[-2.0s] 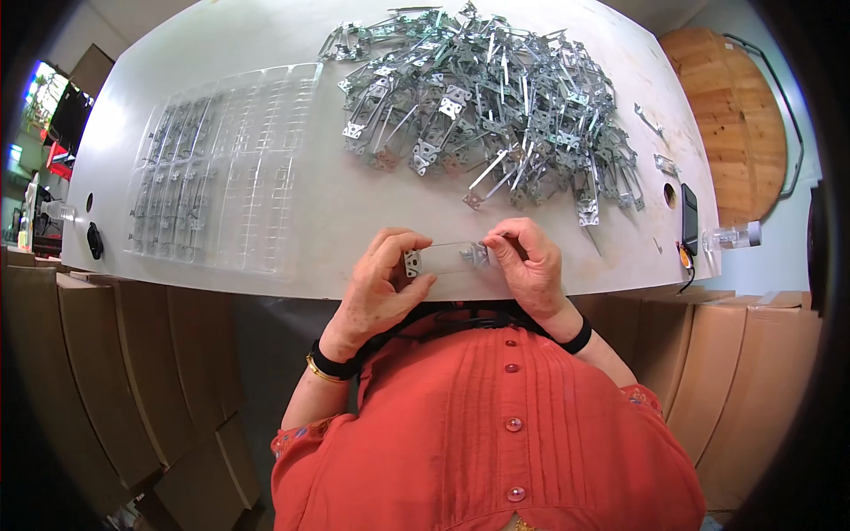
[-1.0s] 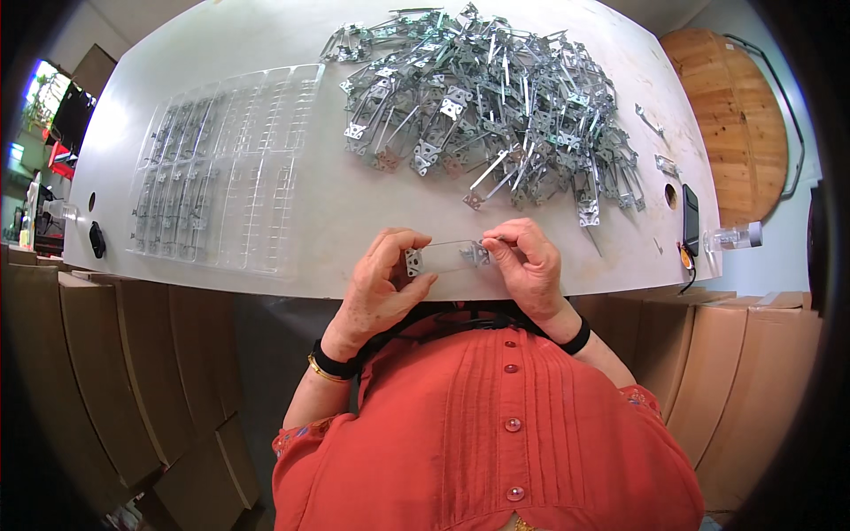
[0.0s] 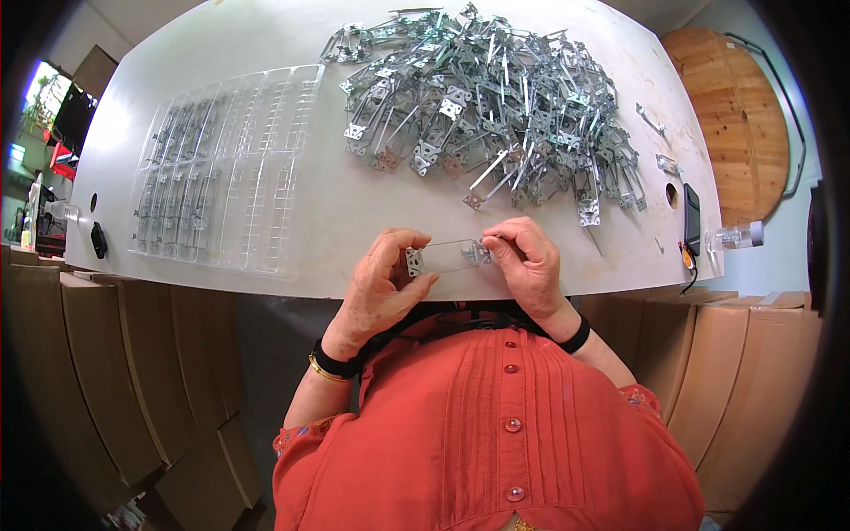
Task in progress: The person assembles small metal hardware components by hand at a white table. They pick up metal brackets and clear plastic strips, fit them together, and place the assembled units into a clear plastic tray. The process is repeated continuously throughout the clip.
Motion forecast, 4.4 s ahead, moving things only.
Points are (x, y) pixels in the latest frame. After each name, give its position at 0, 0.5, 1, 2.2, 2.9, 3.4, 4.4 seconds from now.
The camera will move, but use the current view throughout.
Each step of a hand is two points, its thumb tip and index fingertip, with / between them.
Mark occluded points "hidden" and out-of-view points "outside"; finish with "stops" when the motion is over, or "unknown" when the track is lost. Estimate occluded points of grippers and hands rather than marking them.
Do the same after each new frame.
left hand: (428, 276)/(424, 242) (424, 273)/(418, 238) (424, 274)/(418, 238) (445, 273)/(439, 236) (452, 280)/(448, 245) (452, 270)/(446, 234) (442, 263)/(440, 230)
right hand: (490, 240)/(490, 233) (501, 243)/(499, 237) (488, 253)/(492, 245) (499, 253)/(506, 251) (506, 255)/(515, 258) (501, 249)/(508, 248) (498, 255)/(507, 253)

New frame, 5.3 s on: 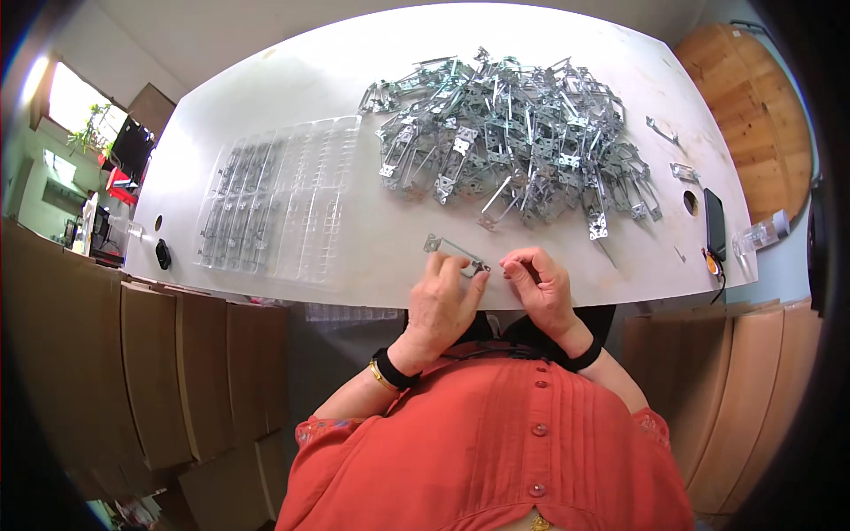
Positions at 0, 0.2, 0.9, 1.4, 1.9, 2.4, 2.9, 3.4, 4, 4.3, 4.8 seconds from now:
metal bracket with two rails and end plates: (454, 254) (458, 253) (441, 258) (450, 257) (475, 267) (477, 270) (486, 273) stops
left hand: (473, 271)/(461, 262) (491, 277)/(477, 268) (468, 283)/(446, 278) (446, 278)/(441, 276) (464, 288)/(461, 280) (466, 282)/(462, 279) (473, 291)/(474, 276) (478, 293)/(478, 266) (482, 295)/(481, 265) (480, 289)/(480, 260) (479, 287)/(478, 260)
right hand: (508, 266)/(510, 265) (510, 263)/(511, 263) (508, 266)/(510, 265) (523, 255)/(516, 247) (530, 253)/(523, 242) (521, 259)/(520, 249) (522, 256)/(521, 246) (515, 256)/(521, 251) stops

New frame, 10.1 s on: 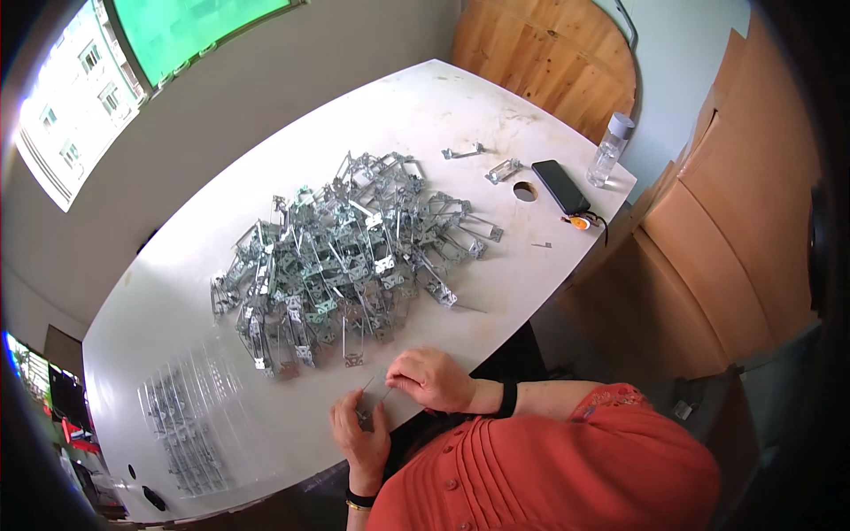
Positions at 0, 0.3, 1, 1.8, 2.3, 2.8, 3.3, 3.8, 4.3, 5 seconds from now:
right hand: (391, 384)/(393, 376) (389, 384)/(392, 376) (388, 380)/(391, 373) (388, 381)/(392, 374) (387, 381)/(392, 374) (387, 381)/(392, 375) (387, 382)/(394, 375) (388, 381)/(395, 374) (395, 366)/(400, 363) (397, 367)/(402, 362)

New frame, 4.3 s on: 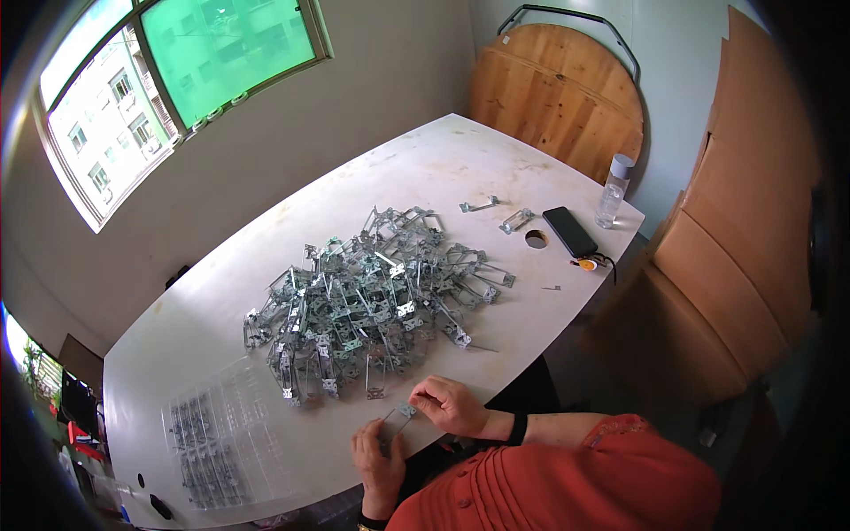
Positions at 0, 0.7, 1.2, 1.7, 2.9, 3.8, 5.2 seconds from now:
metal bracket with two rails and end plates: (394, 423) (390, 423) (371, 428) (362, 431) (192, 411) (221, 418) (211, 422)
left hand: (396, 440)/(381, 424) (387, 442)/(384, 437) (359, 441)/(360, 440) (336, 442)/(330, 437) (192, 424)/(190, 429) (213, 430)/(211, 430) outside

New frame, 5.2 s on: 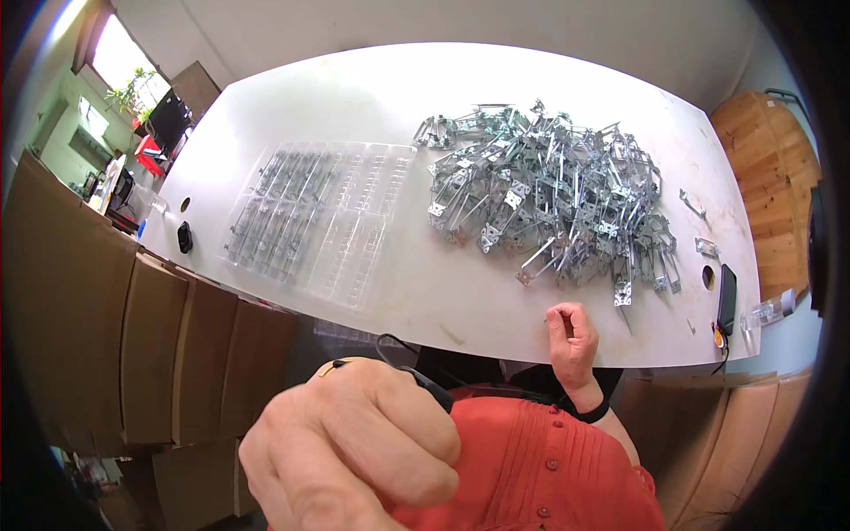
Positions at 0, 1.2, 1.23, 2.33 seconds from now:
left hand: outside outside outside (595, 502)/(604, 492)

